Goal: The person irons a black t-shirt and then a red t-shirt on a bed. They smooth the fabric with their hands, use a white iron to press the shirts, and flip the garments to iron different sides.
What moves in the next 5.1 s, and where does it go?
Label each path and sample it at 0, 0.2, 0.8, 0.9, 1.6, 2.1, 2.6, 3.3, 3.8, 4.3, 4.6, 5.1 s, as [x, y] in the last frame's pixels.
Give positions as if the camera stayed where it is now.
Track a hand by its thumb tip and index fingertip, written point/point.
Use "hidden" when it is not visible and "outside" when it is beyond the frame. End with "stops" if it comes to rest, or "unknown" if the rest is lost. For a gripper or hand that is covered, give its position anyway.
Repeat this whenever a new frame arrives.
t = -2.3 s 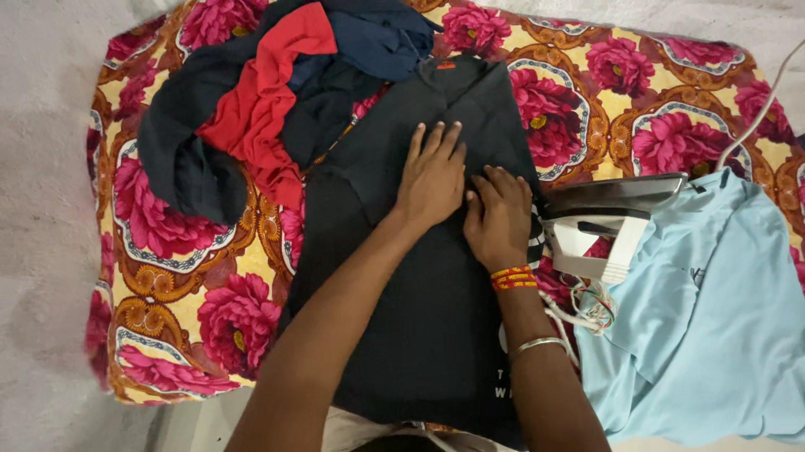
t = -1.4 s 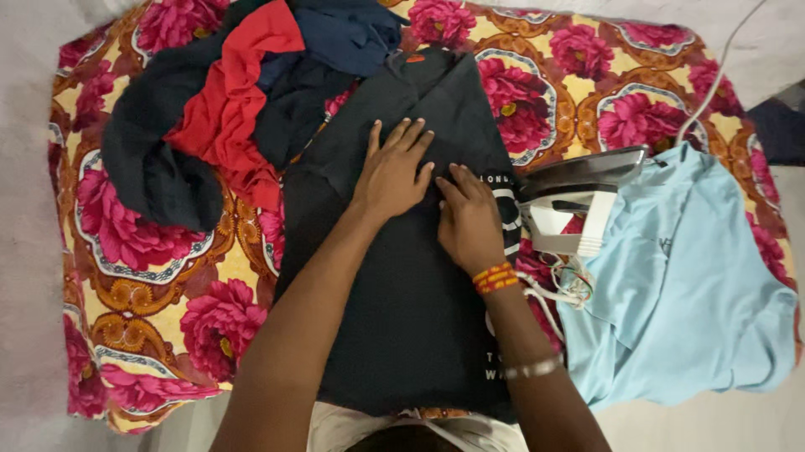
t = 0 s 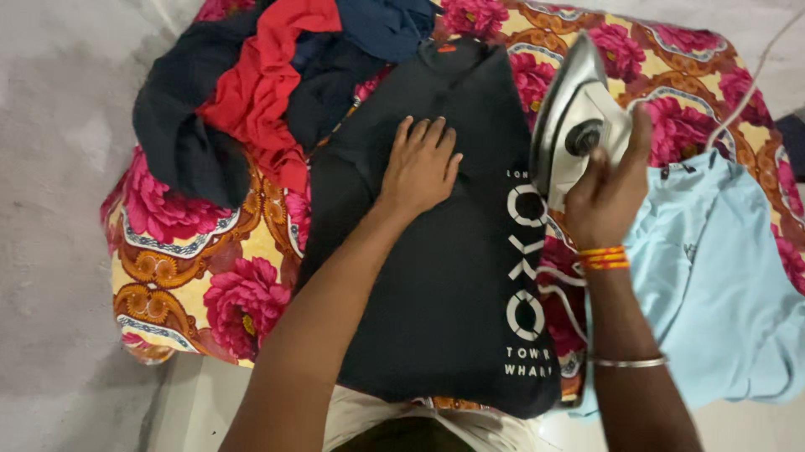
white clothes iron: [579, 123] [543, 110] [507, 129] [508, 139] [524, 121] [519, 144] [529, 153] [525, 156] [468, 145] [472, 156] [502, 162] [517, 143]
left hand: [459, 157]/[450, 130] [465, 159]/[437, 126] [465, 172]/[434, 121] [466, 172]/[435, 120] [464, 173]/[432, 120] [463, 175]/[434, 119] [461, 175]/[432, 120] [457, 172]/[431, 118] [433, 152]/[427, 124] [433, 152]/[426, 126] [438, 153]/[425, 127] [439, 156]/[425, 130]
right hand: [604, 148]/[643, 112] [570, 112]/[574, 60] [518, 101]/[517, 64] [518, 113]/[517, 72] [531, 92]/[543, 48] [520, 114]/[529, 81] [527, 129]/[549, 87] [526, 115]/[532, 83] [462, 105]/[464, 70] [465, 121]/[469, 95] [505, 130]/[516, 98] [514, 104]/[528, 77]

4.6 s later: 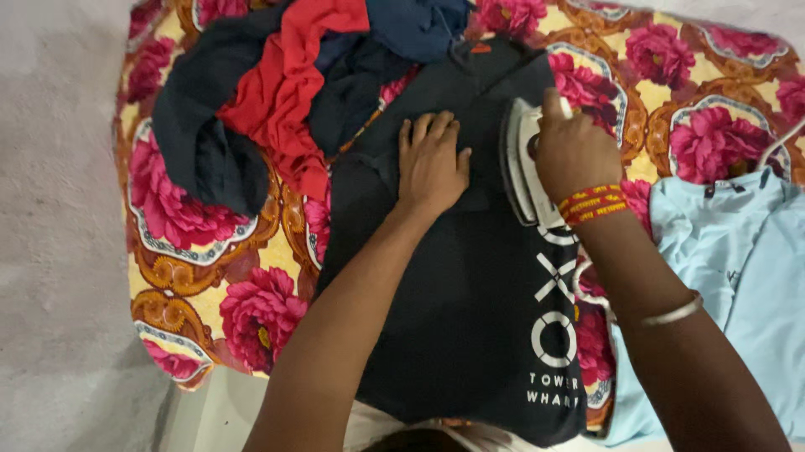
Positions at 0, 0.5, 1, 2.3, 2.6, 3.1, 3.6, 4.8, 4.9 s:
black t-shirt with white lettering: [458, 245] [458, 245] [458, 245] [458, 245] [458, 245] [458, 245] [464, 238] [463, 267] [474, 274]
white clothes iron: [535, 163] [551, 141] [550, 156] [655, 148] [661, 169] [690, 154] stops
left hand: [467, 151]/[454, 123] [467, 154]/[454, 126] [467, 153]/[454, 123] [460, 151]/[451, 121] [462, 151]/[453, 121] [464, 152]/[456, 120] [427, 131]/[410, 98] [383, 145]/[395, 106] [401, 151]/[400, 120]
right hand: [541, 129]/[556, 96] [551, 101]/[568, 72] [554, 118]/[567, 94] [602, 197]/[641, 192] [622, 219]/[658, 204] [585, 246]/[628, 253] [536, 115]/[562, 92] [585, 213]/[590, 203] [596, 212]/[620, 213]

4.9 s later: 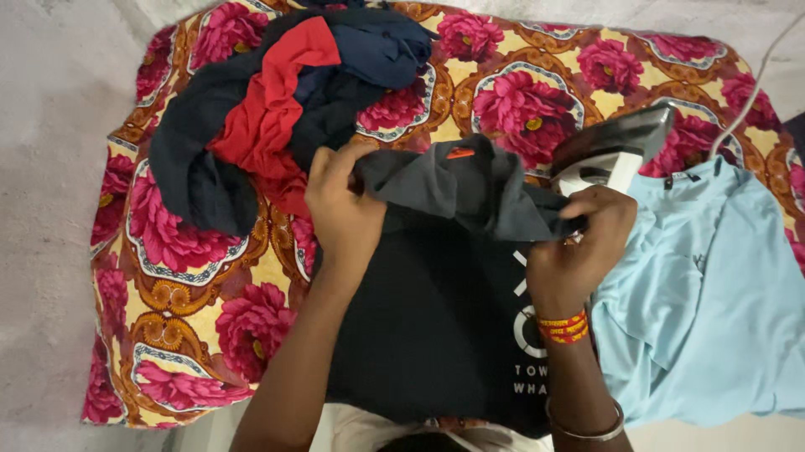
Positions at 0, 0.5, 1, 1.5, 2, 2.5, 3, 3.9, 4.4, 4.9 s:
black t-shirt with white lettering: [447, 276] [525, 298] outside outside [734, 261] [672, 279] [665, 292] [670, 280] [693, 280] [701, 282]
left hand: [376, 174]/[371, 147] [474, 207]/[469, 171] [754, 332]/[694, 202] [788, 306]/outside [717, 132]/[713, 113] [660, 189]/[666, 133] [661, 205]/[663, 173] [666, 208]/[670, 176] [688, 263]/[686, 218] [685, 263]/[676, 221]
right hand: [551, 212]/[570, 211] [743, 239]/outside outside outside outside [798, 169]/outside [735, 173]/[743, 155] [754, 177]/[767, 162] outside outside

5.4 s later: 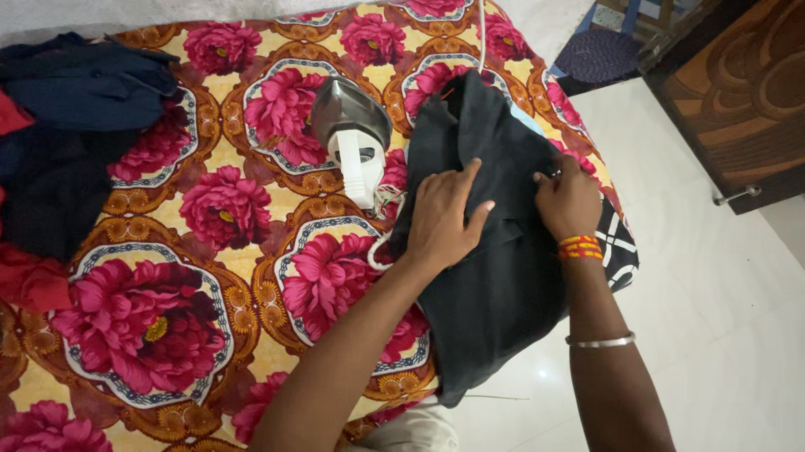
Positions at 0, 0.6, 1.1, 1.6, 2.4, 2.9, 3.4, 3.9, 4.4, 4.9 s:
red t-shirt: [20, 266] [20, 266] [20, 266] [20, 266] [20, 266] [20, 266] [20, 266] [20, 266] [20, 266] outside
left hand: [485, 205]/[473, 167] [466, 190]/[460, 160] [458, 156]/[441, 122] [461, 158]/[441, 122] [477, 227]/[465, 175] [500, 229]/[499, 183] [492, 190]/[500, 161] [470, 246]/[466, 238] [353, 266]/[351, 241] [80, 270]/[27, 244]
right hand: [540, 178]/[554, 164] [545, 161]/[552, 151] [481, 109]/[492, 102] [495, 124]/[495, 113] [517, 191]/[512, 185] [538, 231]/[550, 206] [577, 197]/[581, 193] [533, 248]/[528, 228] [392, 292]/[377, 270] [194, 304]/[151, 271]

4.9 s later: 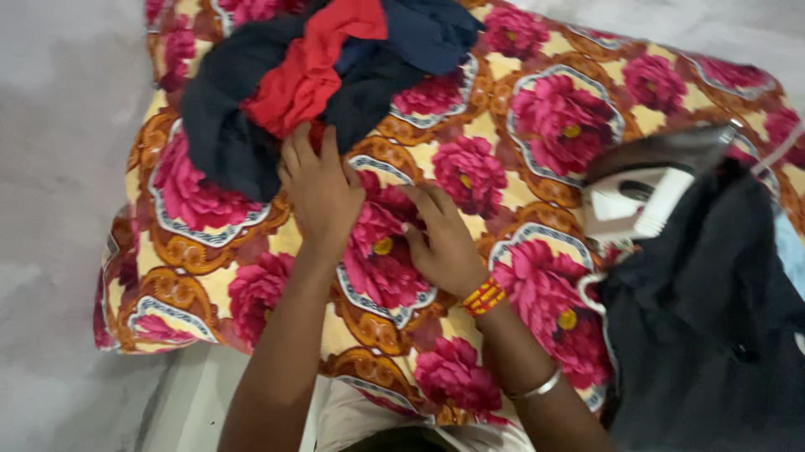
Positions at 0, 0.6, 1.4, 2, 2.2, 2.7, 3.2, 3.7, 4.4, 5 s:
red t-shirt: [308, 73] [344, 112] [420, 142] [468, 233] [481, 206] [477, 209] [470, 209] [468, 238] [447, 238] [431, 234]
left hand: [345, 162]/[331, 126] [383, 187]/[391, 157] [342, 128]/[341, 133] [343, 148]/[320, 124] [404, 198]/[392, 175] [371, 148]/[401, 146] [419, 205]/[423, 198] [395, 235]/[409, 232] [364, 237]/[326, 186] [336, 194]/[344, 174]
right hand: [410, 229]/[402, 187] [397, 216]/[427, 157] [499, 192]/[476, 156] [515, 187]/[486, 171] [553, 183]/[523, 157] [610, 191]/[583, 137] [499, 268]/[483, 259] [514, 304]/[553, 261] [516, 270]/[588, 216] [567, 196]/[561, 185]

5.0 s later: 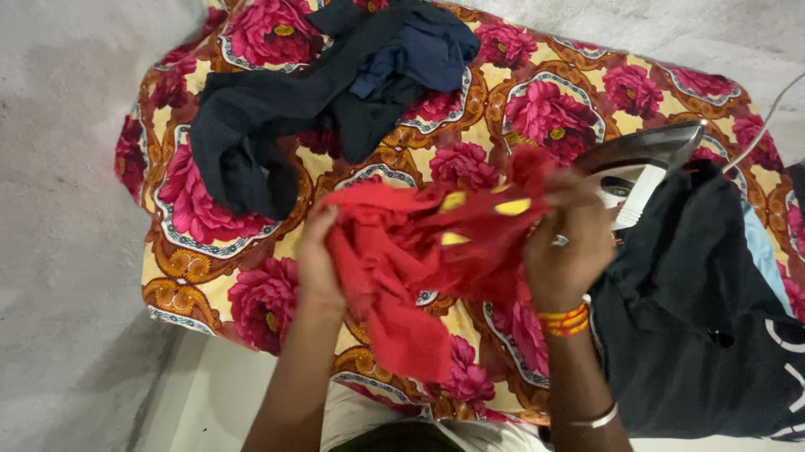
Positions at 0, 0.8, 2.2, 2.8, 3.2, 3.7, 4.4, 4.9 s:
red t-shirt: [428, 245] [440, 240] [438, 280] [540, 245] [500, 275] [475, 208] [481, 184] [472, 186]
left hand: [336, 207]/[343, 189] [417, 169]/[470, 146] [477, 223]/[503, 185] [431, 227]/[418, 143] [351, 162]/[345, 135] [409, 124]/[379, 94] [454, 252]/[423, 222] [402, 244]/[398, 221]
right hand: [554, 208]/[548, 198] [490, 253]/[496, 221] [509, 242]/[528, 199] [590, 247]/[662, 263] [559, 281]/[593, 284] [563, 178]/[570, 178] [552, 250]/[555, 241] [569, 284]/[569, 295]

